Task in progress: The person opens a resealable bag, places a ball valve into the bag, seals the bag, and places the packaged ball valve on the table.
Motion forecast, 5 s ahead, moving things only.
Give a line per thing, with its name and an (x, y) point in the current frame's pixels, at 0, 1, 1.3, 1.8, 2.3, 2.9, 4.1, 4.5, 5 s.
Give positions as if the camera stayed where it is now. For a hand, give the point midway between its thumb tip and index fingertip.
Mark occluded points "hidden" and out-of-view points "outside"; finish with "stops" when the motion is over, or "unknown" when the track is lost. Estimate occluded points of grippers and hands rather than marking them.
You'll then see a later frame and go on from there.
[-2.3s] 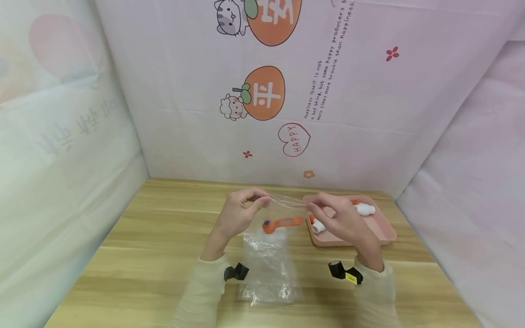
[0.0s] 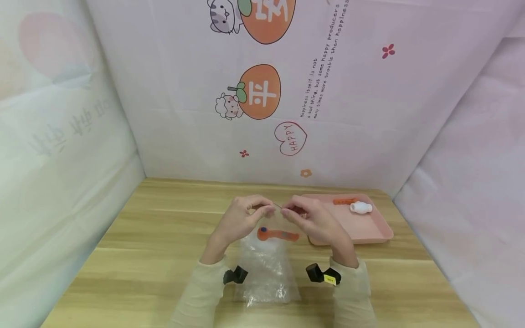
clear zip bag containing a white ball valve with orange handle: (275, 233) (275, 233) (275, 234) (276, 234) (277, 235) (274, 233) (270, 232) (267, 231) (264, 229)
left hand: (280, 211) (281, 209) (281, 210) (282, 212) (281, 211) (278, 210) (269, 204) (265, 202) (260, 200)

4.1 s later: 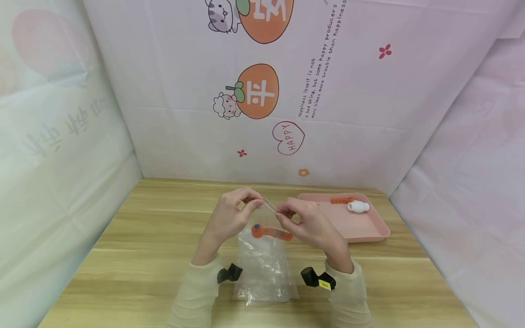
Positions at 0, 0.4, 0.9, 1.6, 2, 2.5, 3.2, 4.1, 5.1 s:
clear zip bag containing a white ball valve with orange handle: (269, 231) (266, 229) (263, 227) (260, 224) (256, 224) (257, 223) (263, 225) (240, 242) (173, 245)
left hand: (268, 203) (264, 201) (259, 199) (253, 196) (249, 195) (247, 193) (243, 201) (219, 230) (153, 224)
right hand: (282, 218) (283, 219) (284, 221) (286, 222) (288, 221) (293, 220) (291, 206) (261, 219) (196, 225)

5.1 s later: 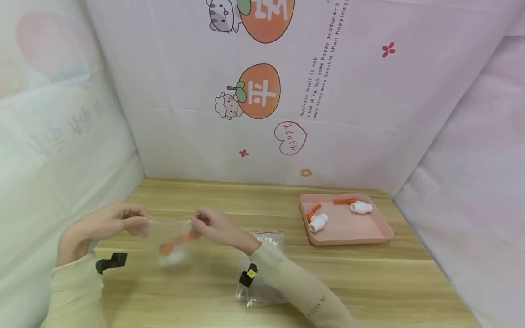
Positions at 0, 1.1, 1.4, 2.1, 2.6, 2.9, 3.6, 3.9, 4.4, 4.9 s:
clear zip bag containing a white ball valve with orange handle: (171, 245) (179, 231) (180, 227) (175, 231) stops
empty clear zip bag with red seal line: (267, 266) (267, 266) (267, 266) (267, 266) (267, 266) (267, 266) (258, 271) (260, 270) (262, 272) (254, 268)
left hand: (154, 223) (176, 205) (173, 205) (197, 190) (219, 205) (236, 219) (252, 233) (253, 240) (251, 241) (253, 233)
right hand: (197, 225) (210, 212) (211, 209) (226, 205) (241, 210) (249, 221) (265, 234) (267, 236) (267, 236) (271, 231)

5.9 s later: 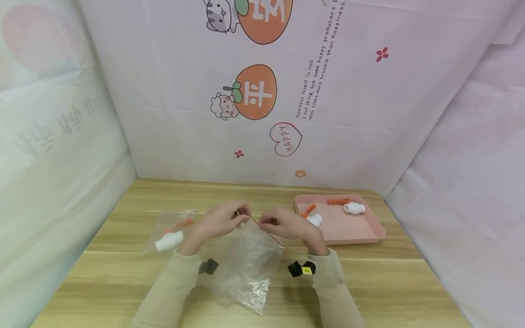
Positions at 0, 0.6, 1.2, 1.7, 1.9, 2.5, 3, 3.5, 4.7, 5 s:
empty clear zip bag with red seal line: (240, 253) (249, 245) (252, 238) (260, 224) (266, 220) (266, 220) (265, 222) (262, 219) (271, 225) (271, 226)
left hand: (255, 219) (252, 212) (256, 205) (267, 199) (273, 210) (282, 226) (275, 226) (275, 227) (272, 226) (271, 226)
right hand: (265, 229) (274, 222) (268, 224) (271, 213) (274, 210) (273, 216) (274, 218) (275, 219) (275, 223) (274, 224)

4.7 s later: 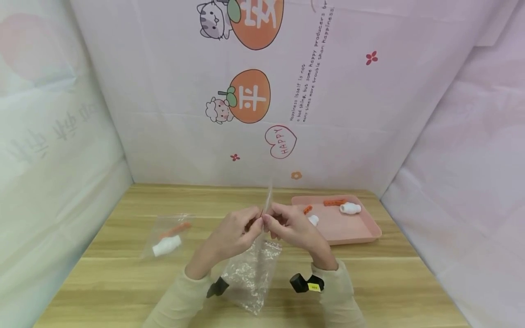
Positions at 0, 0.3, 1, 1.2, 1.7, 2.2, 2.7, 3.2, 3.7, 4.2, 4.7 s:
empty clear zip bag with red seal line: (265, 225) (265, 226) (264, 228) (264, 229) (264, 230) (267, 223) (263, 222) (256, 214) (252, 212) stops
left hand: (267, 226) (265, 226) (264, 229) (263, 230) (264, 230) (262, 230) (256, 228) (251, 226) (247, 224) (244, 222) (240, 220)
right hand: (270, 224) (269, 225) (269, 226) (268, 227) (271, 228) (275, 224) (280, 223) (283, 221) (285, 219) stops

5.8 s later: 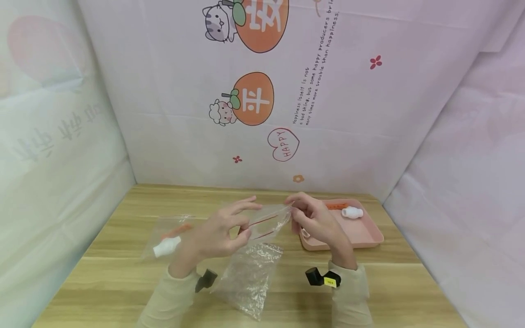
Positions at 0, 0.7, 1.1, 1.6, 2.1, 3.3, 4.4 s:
empty clear zip bag with red seal line: (260, 221) (269, 220) (266, 213) (259, 213) (255, 214) stops
left hand: (249, 235) (271, 218) (271, 221) (267, 216) (264, 214) (262, 215) (259, 212)
right hand: (293, 207) (292, 201) (286, 197) (275, 201) (274, 202) (294, 195) (304, 204)

